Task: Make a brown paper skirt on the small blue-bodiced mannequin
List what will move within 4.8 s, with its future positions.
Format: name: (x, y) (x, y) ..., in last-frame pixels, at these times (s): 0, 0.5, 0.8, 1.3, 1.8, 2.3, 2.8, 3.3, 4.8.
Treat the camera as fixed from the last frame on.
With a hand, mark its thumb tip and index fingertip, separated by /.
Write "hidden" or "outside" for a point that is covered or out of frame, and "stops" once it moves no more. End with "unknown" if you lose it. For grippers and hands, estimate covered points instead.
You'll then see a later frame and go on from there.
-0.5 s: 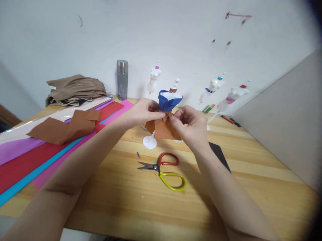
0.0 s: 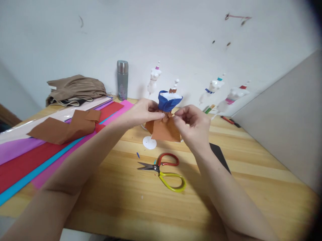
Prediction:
small mannequin with blue bodice and brown paper skirt: (166, 118) (165, 118) (165, 118) (166, 118) (165, 118) (158, 109) (153, 105) stops
left hand: (164, 116)/(164, 117) (162, 116)/(164, 118) (163, 117)/(163, 118) (165, 118)/(164, 119) (164, 118)/(165, 118) (159, 107)/(159, 107) (154, 102)/(151, 104) (153, 100)/(146, 103) (152, 98)/(146, 103)
right hand: (173, 118)/(176, 120) (171, 118)/(174, 115) (170, 117)/(174, 119) (170, 115)/(174, 119) (167, 113)/(177, 116) (160, 123)/(168, 133) (156, 128)/(167, 131) (161, 124)/(166, 136) (160, 119)/(167, 127)

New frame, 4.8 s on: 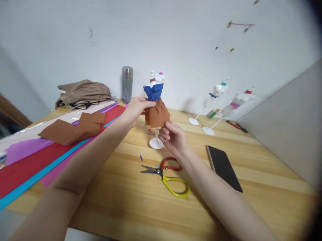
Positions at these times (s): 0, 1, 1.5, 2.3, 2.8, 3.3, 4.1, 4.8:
small mannequin with blue bodice and brown paper skirt: (156, 108) (159, 113) (157, 116) (157, 116) (158, 114) (157, 113) (159, 117) (160, 115)
left hand: (156, 102)/(149, 107) (159, 110)/(157, 109) (166, 112)/(160, 110) (169, 110)/(162, 111) (161, 99)/(159, 112) (165, 103)/(162, 106) (163, 118)/(165, 112) (166, 111)/(161, 111)
right hand: (164, 122)/(171, 130) (150, 136)/(154, 133) (149, 135)/(145, 127) (149, 136)/(147, 132) (149, 136)/(149, 136) (150, 135)/(148, 135) (150, 143)/(149, 142) (150, 138)/(150, 136)

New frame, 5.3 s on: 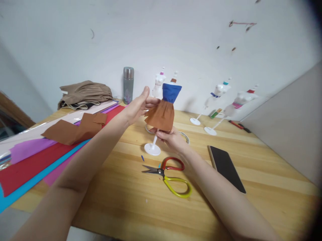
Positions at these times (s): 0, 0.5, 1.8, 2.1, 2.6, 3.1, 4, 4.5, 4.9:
small mannequin with blue bodice and brown paper skirt: (165, 110) (185, 103) hidden (164, 112) (160, 114) (141, 142) (140, 134) (140, 141) (140, 146)
left hand: (153, 85)/(160, 105) (159, 115)/(156, 117) (144, 89)/(146, 98) (135, 137)/(136, 140) (154, 149)/(154, 149) (144, 127)/(146, 130) (155, 149)/(155, 156) (157, 161)/(155, 169) unknown
right hand: (153, 134)/(155, 134) (163, 125)/(160, 123) unknown

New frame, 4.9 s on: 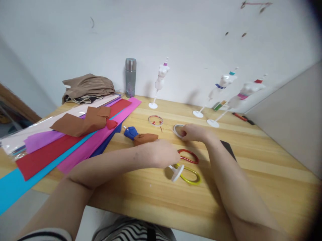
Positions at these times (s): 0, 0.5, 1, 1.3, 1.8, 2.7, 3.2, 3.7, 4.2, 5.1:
roll of white tape: (180, 131) (177, 123) (178, 124) (181, 119) (174, 107) (172, 100) (172, 100) (176, 94) (178, 93) (166, 97)
right hand: (184, 139)/(186, 137) (181, 134)/(187, 133) (185, 135)/(188, 133) (189, 126)/(188, 123) (174, 119)/(172, 115) (175, 115)/(176, 113) (175, 112)/(178, 106) (177, 109)/(181, 111) (177, 111)/(181, 114) (183, 136)/(184, 138)

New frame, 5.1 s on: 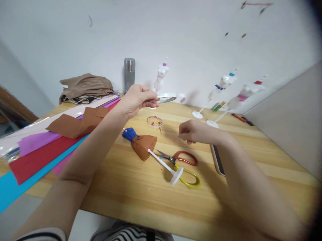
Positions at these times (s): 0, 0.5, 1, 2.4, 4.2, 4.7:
scissors with red and yellow handles: (175, 161) (178, 160) (211, 135) (201, 114) hidden (228, 103)
roll of white tape: (165, 98) (168, 102) (169, 102) (171, 85) (180, 102) (183, 111)
short strip of white tape: (181, 98) (183, 100) (185, 98) (174, 110) (175, 138) (175, 138)
left hand: (157, 97)/(157, 100) (162, 99)/(161, 103) (162, 99)/(161, 103) (154, 86)/(154, 88) (171, 103)/(170, 107) (177, 108)/(172, 112)
right hand: (182, 138)/(184, 140) (192, 169)/(175, 154) (210, 148)/(201, 138) (188, 115)/(196, 112) unknown

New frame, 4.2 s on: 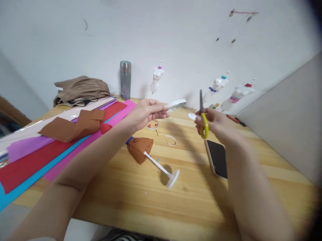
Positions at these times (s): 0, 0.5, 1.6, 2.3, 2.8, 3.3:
scissors with red and yellow handles: hidden (220, 106) (209, 108) (186, 120) (184, 119) (178, 122)
roll of white tape: (175, 105) (178, 113) (173, 103) (179, 105) (182, 103) (175, 102)
left hand: (167, 106)/(166, 110) (172, 111)/(167, 115) (165, 104)/(159, 106) (173, 107)/(163, 110) stops

